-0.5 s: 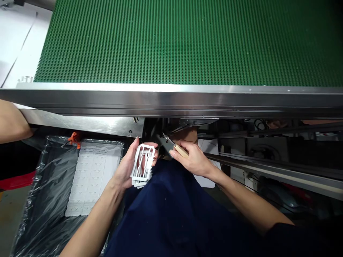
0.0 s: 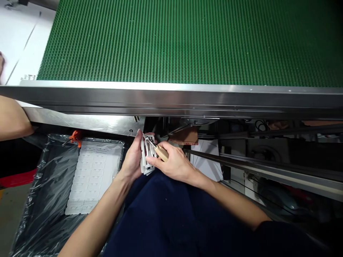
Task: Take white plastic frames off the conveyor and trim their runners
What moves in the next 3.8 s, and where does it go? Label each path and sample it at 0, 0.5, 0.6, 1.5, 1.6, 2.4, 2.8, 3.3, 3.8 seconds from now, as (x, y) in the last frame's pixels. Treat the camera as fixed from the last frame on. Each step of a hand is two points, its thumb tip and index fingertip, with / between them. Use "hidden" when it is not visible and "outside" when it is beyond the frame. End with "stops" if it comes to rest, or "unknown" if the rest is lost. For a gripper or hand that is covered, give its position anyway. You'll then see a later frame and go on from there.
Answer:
wooden-handled cutting pliers: (159, 150) (177, 141) (179, 141) (170, 141) (158, 151) (133, 165) (124, 163) (98, 123) (103, 125)
stack of white plastic frames: (147, 155) (139, 159) (140, 162) (142, 160) (142, 158) (126, 170) (118, 169) (31, 99) (25, 88)
white plastic frame: hidden (172, 153) (173, 155) (162, 152) (150, 150) hidden hidden hidden hidden
left hand: (141, 131)/(154, 135) (148, 137)/(147, 137) (150, 141)/(148, 145) (142, 138)/(148, 140) (138, 139)/(145, 141) (119, 162)/(124, 160) (118, 162)/(115, 163) (35, 95)/(30, 94) (40, 71)/(22, 62)
right hand: (149, 158)/(158, 153) (178, 150)/(171, 155) (179, 150)/(172, 157) (166, 152)/(161, 155) (149, 159)/(155, 154) (130, 179)/(130, 169) (122, 174)/(123, 168) (96, 125)/(97, 124) (103, 127)/(99, 117)

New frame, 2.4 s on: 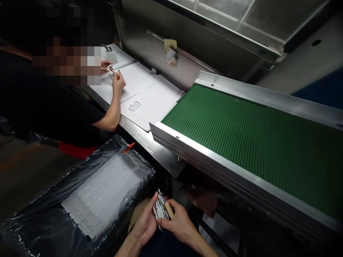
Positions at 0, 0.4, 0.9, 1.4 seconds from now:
wooden-handled cutting pliers: (168, 208) (160, 199) (156, 148) (156, 151)
stack of white plastic frames: (160, 208) (152, 200) (136, 117) (132, 107)
left hand: (160, 196)/(163, 196) (154, 193)/(151, 192) (140, 117)/(137, 114) (146, 103)/(142, 97)
right hand: (161, 222)/(162, 209) (155, 210)/(156, 203) (156, 150)/(155, 149) (155, 152)/(158, 144)

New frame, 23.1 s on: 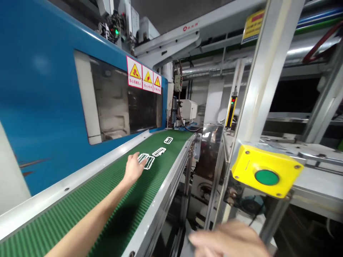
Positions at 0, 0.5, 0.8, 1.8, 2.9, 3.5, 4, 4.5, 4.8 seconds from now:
bunch of white plastic frames: (143, 159) (148, 158) (152, 154) hidden hidden hidden hidden hidden hidden
left hand: (145, 160)/(139, 154) (151, 160)/(145, 153) (155, 156)/(149, 150) unknown
right hand: (193, 226)/(179, 211) (163, 139)/(165, 137) (163, 139)/(166, 135) unknown

